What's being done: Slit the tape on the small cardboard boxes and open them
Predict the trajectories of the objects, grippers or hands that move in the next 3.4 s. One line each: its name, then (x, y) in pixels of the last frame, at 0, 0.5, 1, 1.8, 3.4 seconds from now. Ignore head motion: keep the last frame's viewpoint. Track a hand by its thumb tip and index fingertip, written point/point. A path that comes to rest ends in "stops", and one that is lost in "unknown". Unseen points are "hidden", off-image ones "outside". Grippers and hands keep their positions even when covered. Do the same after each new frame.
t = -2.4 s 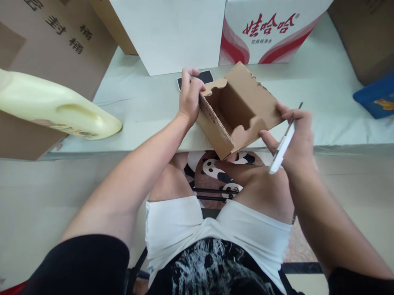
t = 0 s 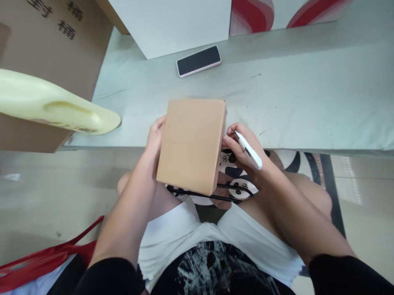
small taped cardboard box: (192, 144) (202, 115) (221, 98) (212, 100) (213, 100)
white utility knife: (247, 149) (269, 139) (272, 121) (262, 84) (268, 106)
left hand: (175, 115)/(173, 120) (172, 103)/(182, 106) unknown
right hand: (222, 136)/(228, 135) (236, 120)/(248, 108) (240, 106)/(250, 95) (228, 61)/(227, 57) (231, 103)/(227, 104)

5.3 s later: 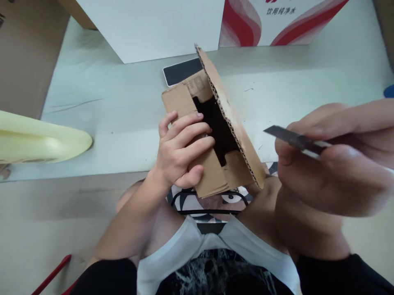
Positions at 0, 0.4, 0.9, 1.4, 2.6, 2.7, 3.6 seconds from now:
white utility knife: (308, 144) (290, 158) (283, 159) stops
left hand: (202, 171)/(214, 144) (200, 166)/(202, 121) (197, 166)/(212, 120) (197, 164)/(211, 127) (198, 164)/(218, 138) (199, 163)/(215, 132) (202, 160)/(212, 120)
right hand: (326, 125)/(318, 114) (247, 138)/(260, 129) (235, 143)/(241, 135) (237, 142)/(243, 132) (238, 140)/(243, 133) (237, 141)/(242, 133) (237, 140)/(240, 136)

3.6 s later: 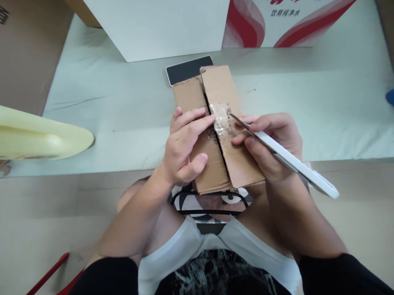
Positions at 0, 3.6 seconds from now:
small taped cardboard box: (218, 129) (189, 103)
white utility knife: (288, 157) (268, 137)
left hand: (206, 160)/(217, 120) (122, 95)/(145, 99)
right hand: (243, 140)/(245, 135) (245, 127)/(263, 115)

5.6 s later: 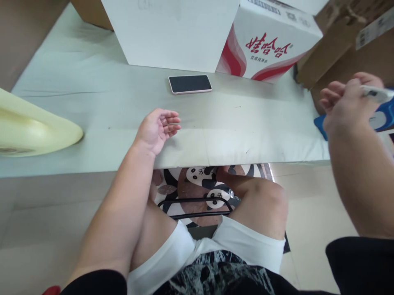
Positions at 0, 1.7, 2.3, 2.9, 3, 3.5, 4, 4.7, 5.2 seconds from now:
small oblong cardboard box: (92, 14) outside (170, 115) (186, 123) (186, 123) (193, 120) (201, 114) (216, 120) (219, 120)
white utility knife: (376, 93) (82, 91) hidden (110, 64) (126, 75) (78, 94) (79, 127) (99, 121) (104, 121)
left hand: (168, 110)/(174, 115) (103, 106)/(106, 111) (24, 59)/(81, 104) (152, 92)/(149, 86) (156, 92)/(151, 89) (127, 109)/(126, 108) (132, 133)/(143, 132) (136, 144)/(166, 129) (158, 151)/(165, 152)
right hand: (341, 74)/(337, 73) outside (221, 128)/(219, 135) (220, 166)/(218, 157) (222, 165)/(219, 158) (244, 140)/(229, 130) (251, 120)/(236, 101) (258, 127)/(239, 121) (270, 116)/(258, 93)

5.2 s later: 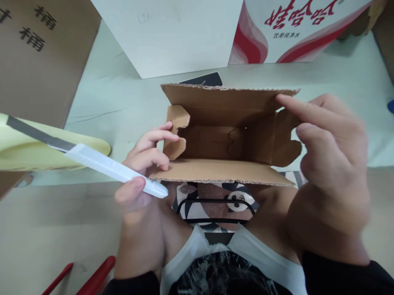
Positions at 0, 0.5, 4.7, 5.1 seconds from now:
small oblong cardboard box: (225, 135) (218, 124) (224, 131) (225, 133)
white utility knife: (98, 162) (118, 148) (349, 142) (311, 158)
left hand: (151, 185)/(166, 176) (173, 154)/(173, 134) (227, 181)/(233, 149) (241, 186)/(244, 155)
right hand: (297, 126)/(276, 97) (277, 139)/(258, 100) (332, 121)/(304, 119) (250, 133)/(245, 131)

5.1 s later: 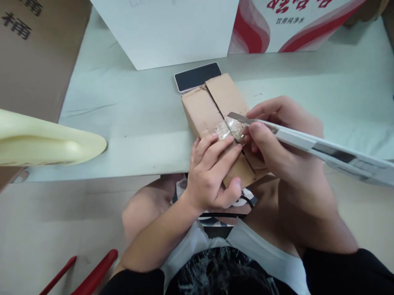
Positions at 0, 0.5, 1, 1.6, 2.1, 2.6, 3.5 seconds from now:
small oblong cardboard box: (223, 125) (221, 125) (222, 124) (222, 126) (226, 129) (226, 130) (214, 120)
white utility knife: (314, 147) (296, 148) (302, 151) (293, 151) (314, 163) (316, 166) (309, 199)
left hand: (239, 179)/(243, 148) (237, 180)/(241, 147) (236, 181)/(242, 148) (237, 181)/(242, 148) (234, 184)/(242, 153) (231, 183)/(240, 151) (217, 176)/(226, 143)
right hand: (249, 123)/(244, 122) (238, 130)/(236, 125) (240, 132)/(238, 130) (238, 136)/(235, 134) (250, 146)/(249, 149) (253, 148)/(249, 152) (247, 158)/(241, 168)

